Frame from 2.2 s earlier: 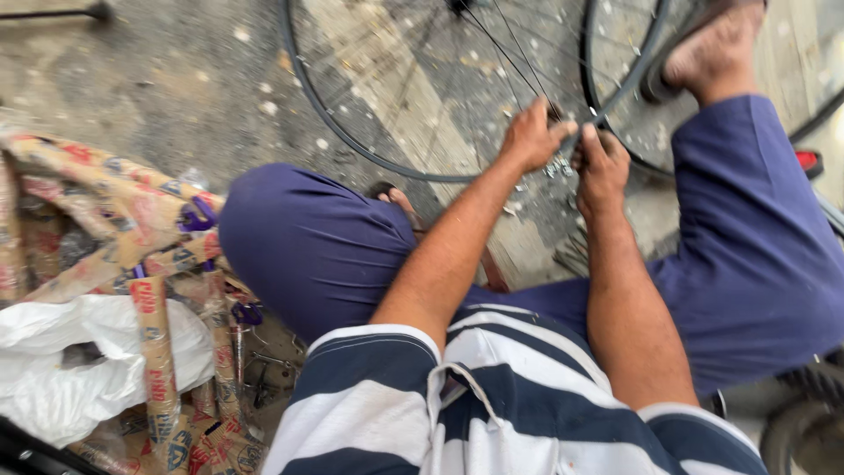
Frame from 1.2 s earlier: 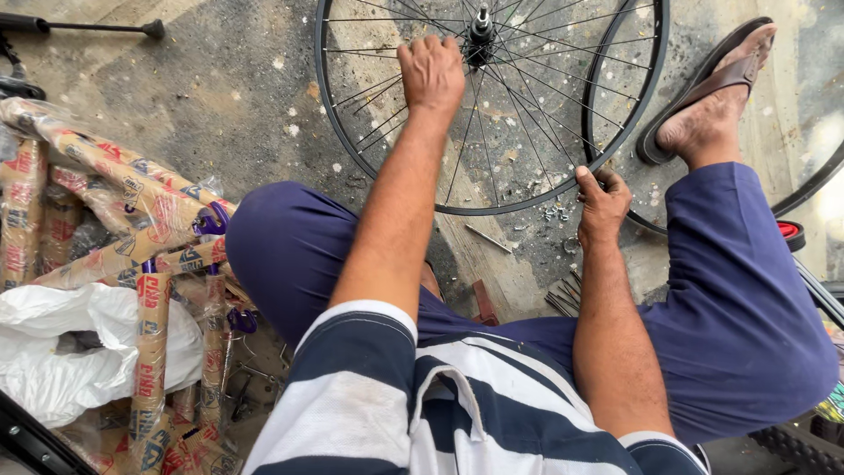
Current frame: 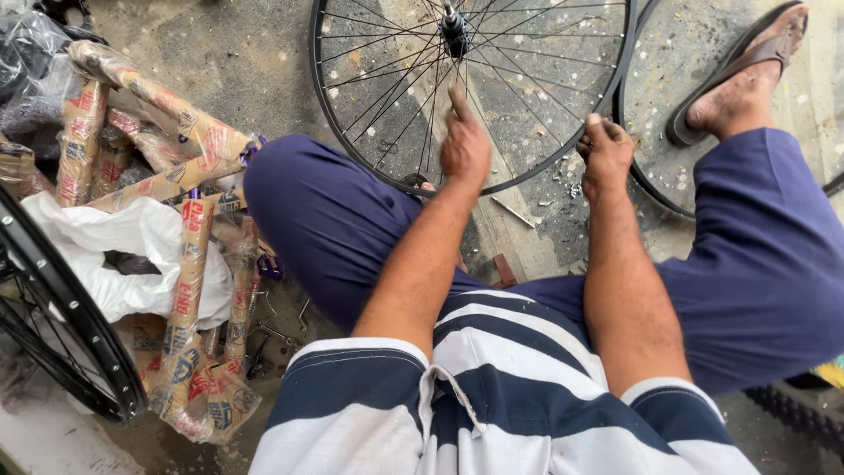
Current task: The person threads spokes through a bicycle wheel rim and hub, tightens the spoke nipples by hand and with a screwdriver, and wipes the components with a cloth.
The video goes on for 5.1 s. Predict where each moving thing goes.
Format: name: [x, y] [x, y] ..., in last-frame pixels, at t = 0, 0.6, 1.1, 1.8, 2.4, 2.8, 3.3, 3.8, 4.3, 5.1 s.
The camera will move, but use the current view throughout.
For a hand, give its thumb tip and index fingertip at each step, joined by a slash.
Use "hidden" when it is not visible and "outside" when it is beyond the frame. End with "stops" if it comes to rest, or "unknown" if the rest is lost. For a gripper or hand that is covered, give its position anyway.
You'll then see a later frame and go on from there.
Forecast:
black spoked bicycle wheel: [462, 40] [458, 65] [453, 93] [462, 110] [463, 97] [463, 33] [465, 30] stops
left hand: [469, 125]/[446, 89] [547, 128]/[527, 125] [569, 130]/[549, 121] [573, 137]/[557, 128] [565, 137]/[549, 128] [564, 152]/[568, 131] [555, 138]/[566, 122] [559, 139]/[566, 126] [575, 135]/[568, 134] [575, 133]/[568, 127]
right hand: [593, 115]/[593, 118] [611, 154]/[608, 159] [596, 167]/[598, 164] [580, 169]/[587, 163] [574, 166]/[582, 157] [559, 156]/[566, 145] [562, 148]/[568, 133] [574, 137]/[571, 128] [578, 138]/[576, 136] [576, 136]/[573, 136]

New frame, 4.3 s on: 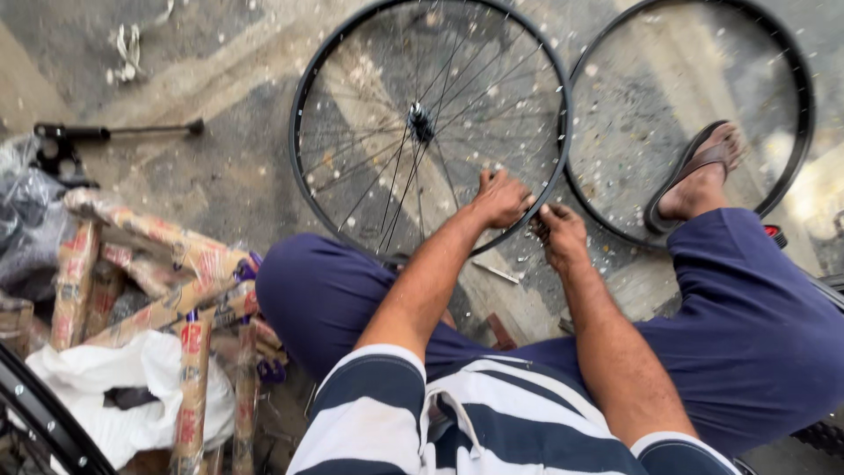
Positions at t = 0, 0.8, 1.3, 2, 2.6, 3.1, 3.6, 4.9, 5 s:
left hand: [536, 198]/[530, 197] [535, 197]/[528, 192] [495, 208]/[480, 200] [526, 192]/[512, 180] [525, 193]/[510, 182] [523, 194]/[509, 185] [531, 192]/[518, 177] [533, 188]/[528, 166] [528, 205]/[525, 187]
right hand: [540, 201]/[537, 199] [537, 200]/[534, 199] [535, 190]/[532, 190] [524, 201]/[525, 193] [519, 207]/[520, 201] [521, 208]/[524, 202] [528, 200]/[534, 193] [550, 182]/[549, 180] [545, 185]/[542, 182]

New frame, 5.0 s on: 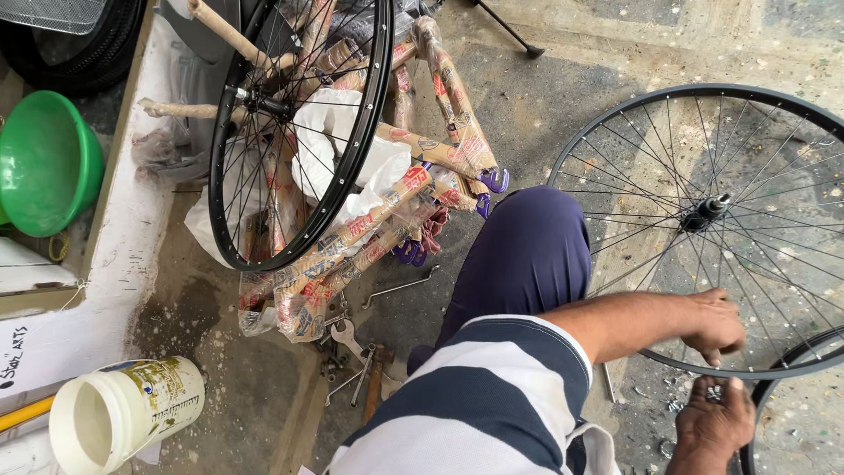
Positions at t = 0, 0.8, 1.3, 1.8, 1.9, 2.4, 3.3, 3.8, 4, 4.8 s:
black spoked bicycle wheel: [703, 218] [701, 227] [699, 230] [697, 233] [697, 229] [698, 230] [696, 241] [684, 244] [685, 240] [682, 237]
left hand: [718, 373]/[729, 358] [729, 387]/[724, 374] [737, 384]/[732, 375] [729, 385]/[734, 375] [730, 382]/[729, 374] [750, 379]/[737, 374] [661, 94]/[670, 77] [681, 101]/[696, 94] [712, 100]/[730, 87] [770, 121]/[786, 126]
right hand: [743, 375]/[739, 370] [735, 385]/[731, 380] [745, 388]/[740, 386] [738, 390]/[733, 386] [739, 387]/[732, 382] [745, 388]/[737, 386] [728, 402]/[720, 399] [720, 407]/[714, 404] [716, 403]/[715, 400] [712, 394]/[714, 396]

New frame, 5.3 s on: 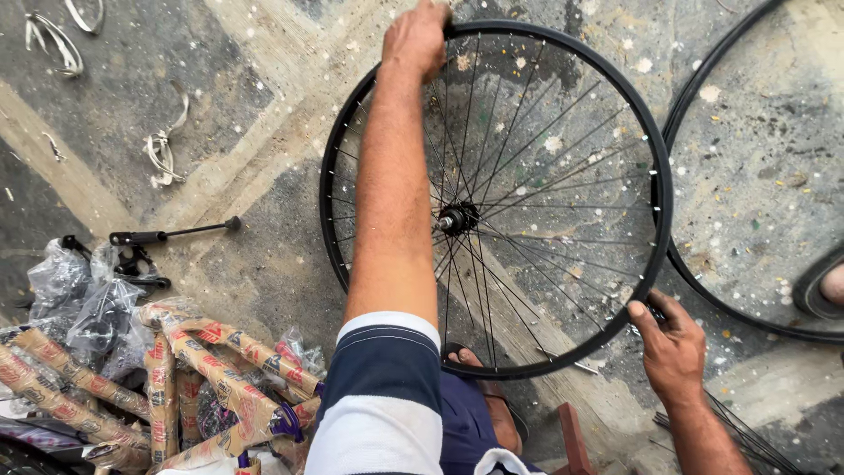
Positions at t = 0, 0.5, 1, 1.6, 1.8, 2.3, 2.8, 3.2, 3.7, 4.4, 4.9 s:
black spoked bicycle wheel: [477, 211] [479, 200] [472, 205] [473, 210] [473, 209] [473, 209] [478, 226] [479, 243] [494, 254] [491, 255] [474, 237]
right hand: [632, 307]/[639, 292] [627, 289]/[616, 296] [597, 300]/[601, 307] [594, 303]/[596, 301] [592, 297]/[595, 300] [585, 302]/[589, 305] [609, 316]/[606, 307] [628, 318]/[628, 310] [632, 311]/[636, 301] [628, 307]/[639, 304] [618, 309]/[624, 301]

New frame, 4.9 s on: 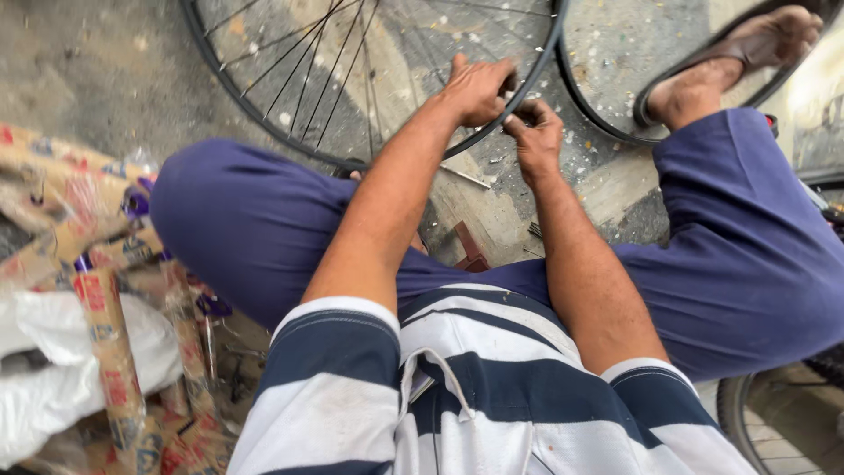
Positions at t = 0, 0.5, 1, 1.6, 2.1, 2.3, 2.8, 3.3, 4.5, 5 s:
black spoked bicycle wheel: [369, 29] [365, 12] [365, 15] [365, 21] [365, 23] [364, 18] outside outside [375, 9] [380, 29]
left hand: [507, 110]/[510, 86] [495, 99]/[509, 81] [494, 103]/[508, 87] [486, 100]/[507, 85] [489, 98]/[508, 88] [496, 101]/[507, 87] [452, 59]/[407, 51] [464, 100]/[445, 86] [502, 90]/[491, 80] [505, 93]/[494, 85]
right hand: [504, 116]/[510, 108] [511, 120]/[512, 107] [509, 113]/[506, 106] [510, 114]/[506, 107] [508, 114]/[504, 104] [508, 114]/[505, 105] [496, 80]/[493, 69] [495, 73]/[496, 62] [503, 120]/[505, 114] [514, 113]/[517, 107]

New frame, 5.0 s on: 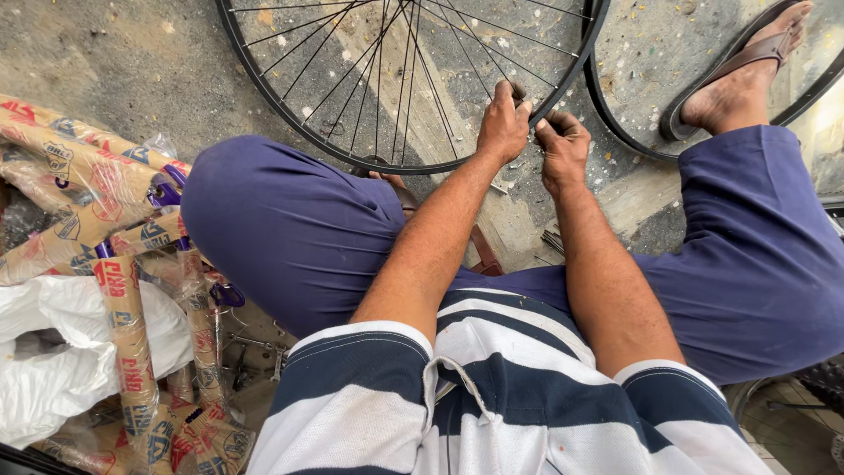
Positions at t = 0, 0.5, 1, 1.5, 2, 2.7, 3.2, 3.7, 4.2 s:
black spoked bicycle wheel: [406, 26] [410, 32] outside outside outside outside outside outside outside
left hand: [530, 99]/[519, 89] [535, 97]/[525, 88] [542, 101]/[554, 79] [532, 95]/[552, 64] [531, 96]/[552, 68] [525, 94]/[550, 75] [530, 100]/[553, 75] [528, 93]/[551, 79] [446, 15]/[433, 14]
right hand: [537, 119]/[540, 114] [538, 120]/[541, 114] [550, 102]/[552, 98] [537, 106]/[544, 102] [538, 113]/[546, 102] [544, 115]/[547, 111] [536, 119]/[538, 114] [535, 120]/[534, 114] [536, 108]/[536, 101]

